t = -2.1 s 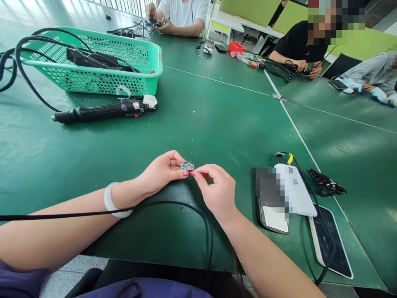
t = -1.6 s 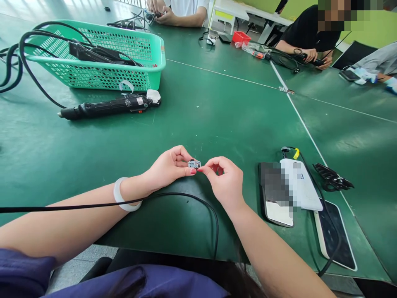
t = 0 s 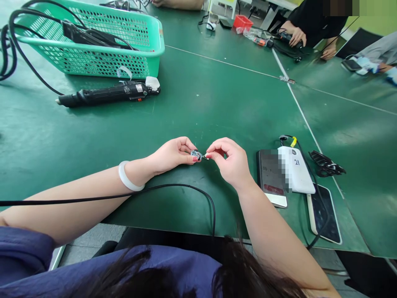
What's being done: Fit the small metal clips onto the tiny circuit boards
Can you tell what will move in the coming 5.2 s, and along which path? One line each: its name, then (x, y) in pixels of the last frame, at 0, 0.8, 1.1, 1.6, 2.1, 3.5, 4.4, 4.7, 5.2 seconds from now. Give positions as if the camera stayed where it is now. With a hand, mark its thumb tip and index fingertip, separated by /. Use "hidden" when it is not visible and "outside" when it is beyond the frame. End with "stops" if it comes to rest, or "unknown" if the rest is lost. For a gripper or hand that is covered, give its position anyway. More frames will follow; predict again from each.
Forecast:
tiny circuit board: (196, 155) (197, 158) (196, 154) (195, 152) (195, 149) (195, 151) (206, 140) (194, 146) (193, 149)
left hand: (199, 160)/(194, 152) (201, 164)/(195, 155) (199, 157)/(194, 151) (199, 154)/(194, 148) (198, 151)/(193, 147) (199, 157)/(194, 150) (198, 157)/(195, 136) (197, 151)/(198, 138) (196, 147)/(201, 146)
right hand: (208, 152)/(208, 155) (208, 152)/(198, 154) (209, 158)/(209, 158) (207, 157)/(206, 160) (203, 159)/(199, 162) (204, 153)/(200, 151) (210, 144)/(208, 139) (198, 151)/(196, 148) (194, 151)/(194, 151)

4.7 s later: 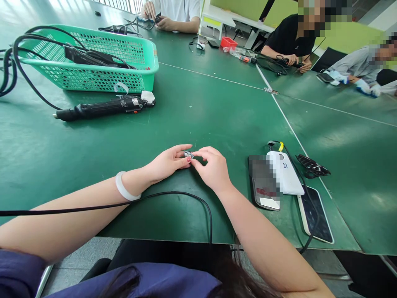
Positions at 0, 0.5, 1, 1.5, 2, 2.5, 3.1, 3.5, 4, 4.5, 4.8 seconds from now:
tiny circuit board: (189, 155) (188, 157) (147, 146) (103, 150) (105, 153) (106, 149) (178, 141) (183, 145) (187, 151) (191, 154) (193, 153)
left hand: (191, 159)/(192, 147) (190, 155)/(194, 154) (150, 144)/(154, 142) (106, 151)/(104, 143) (103, 152)/(107, 149) (112, 149)/(115, 149) (183, 137)/(187, 138) (183, 142)/(187, 140) (188, 148)/(193, 146) (197, 155)/(200, 154) (196, 159)/(199, 146)
right hand: (193, 159)/(191, 156) (189, 159)/(188, 159) (199, 157)/(200, 151) (202, 156)/(201, 150) (202, 157)/(200, 152) (202, 158)/(199, 152) (200, 160)/(196, 155) (199, 155)/(194, 150) (200, 154)/(196, 155) (197, 156)/(194, 156) (200, 154)/(197, 156)

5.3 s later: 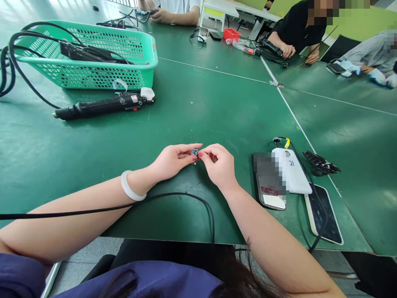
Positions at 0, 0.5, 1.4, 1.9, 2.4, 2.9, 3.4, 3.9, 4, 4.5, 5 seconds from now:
tiny circuit board: (195, 152) (193, 152) (194, 152) (194, 153) (187, 145) (190, 148) (191, 150) (193, 152) (195, 155) (197, 159) (197, 160)
small dark clip: hidden hidden hidden hidden (207, 157) (205, 161) (204, 162) (202, 161) (201, 158) stops
left hand: (197, 157)/(201, 146) (198, 154)/(201, 147) (197, 158)/(200, 146) (197, 158)/(203, 149) (192, 146)/(195, 140) (194, 150)/(190, 145) (194, 152)/(193, 146) (194, 153)/(198, 148) (196, 156)/(199, 150) (199, 160)/(201, 155) (201, 162)/(202, 157)
right hand: (201, 152)/(200, 157) (200, 153)/(200, 158) (200, 154)/(198, 157) (200, 155)/(199, 157) (211, 152)/(211, 150) (208, 156)/(203, 159) (209, 159)/(204, 164) (205, 158)/(203, 163) (205, 156)/(202, 161) (201, 158)/(198, 164) (203, 158)/(198, 165)

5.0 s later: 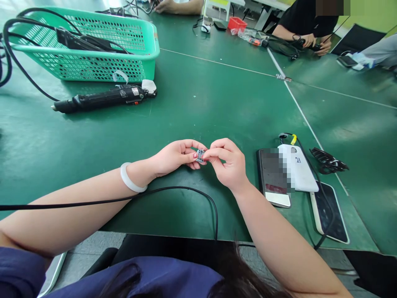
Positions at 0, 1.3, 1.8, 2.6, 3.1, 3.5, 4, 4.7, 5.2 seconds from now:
tiny circuit board: (200, 155) (191, 141) (192, 142) (197, 148) (193, 144) (196, 147) stops
left hand: (204, 157)/(205, 152) (193, 141)/(189, 137) (194, 143)/(191, 138) (201, 151)/(192, 146) (197, 145)/(190, 142) (200, 150)/(191, 145) (201, 154)/(191, 149) (201, 155)/(191, 153) (202, 154)/(191, 150)
right hand: (207, 153)/(201, 160) (203, 155)/(200, 159) (200, 159)/(198, 161) (208, 148)/(201, 148) (210, 155)/(206, 153) (210, 152)/(208, 154) (205, 153)/(202, 157) (204, 155)/(202, 161) (202, 153)/(201, 149)

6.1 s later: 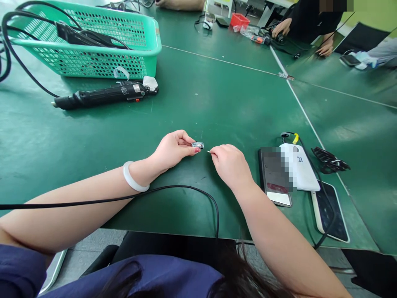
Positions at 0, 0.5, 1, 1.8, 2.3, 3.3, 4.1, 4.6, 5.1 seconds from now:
tiny circuit board: (198, 145) (198, 146) (198, 145) (199, 150) (200, 149) (208, 138) (143, 124) (91, 149) (123, 145)
silver metal clip: (209, 151) (199, 159) (196, 158) (202, 150) hidden hidden hidden (204, 163) (204, 163)
left hand: (202, 150)/(191, 145) (201, 149)/(191, 145) (200, 150)/(191, 145) (202, 156)/(194, 149) (203, 155)/(193, 149) (200, 155)/(197, 133) (153, 132)/(152, 127) (86, 150)/(93, 148) unknown
right hand: (212, 154)/(209, 157) (203, 155)/(197, 155) (200, 159)/(199, 159) (206, 149)/(203, 152) (207, 150)/(203, 148) (212, 142)/(210, 138) (204, 150)/(204, 141) stops

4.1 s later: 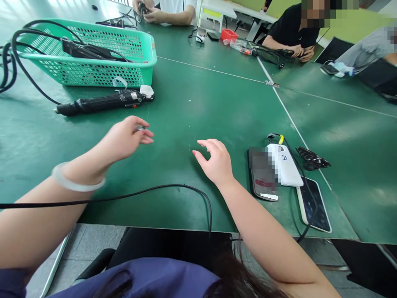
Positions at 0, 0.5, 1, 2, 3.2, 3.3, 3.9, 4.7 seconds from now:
tiny circuit board: (140, 128) (92, 152) (121, 147) (178, 138) (187, 147) stops
left hand: (149, 135)/(148, 130) (87, 153)/(93, 151) unknown
right hand: (195, 151)/(196, 143) (196, 151)/(196, 143) (197, 151)/(195, 144) (192, 156)/(189, 152) (194, 148)/(192, 150) (195, 147)/(194, 151) (195, 151)/(193, 158) (195, 151)/(193, 156)

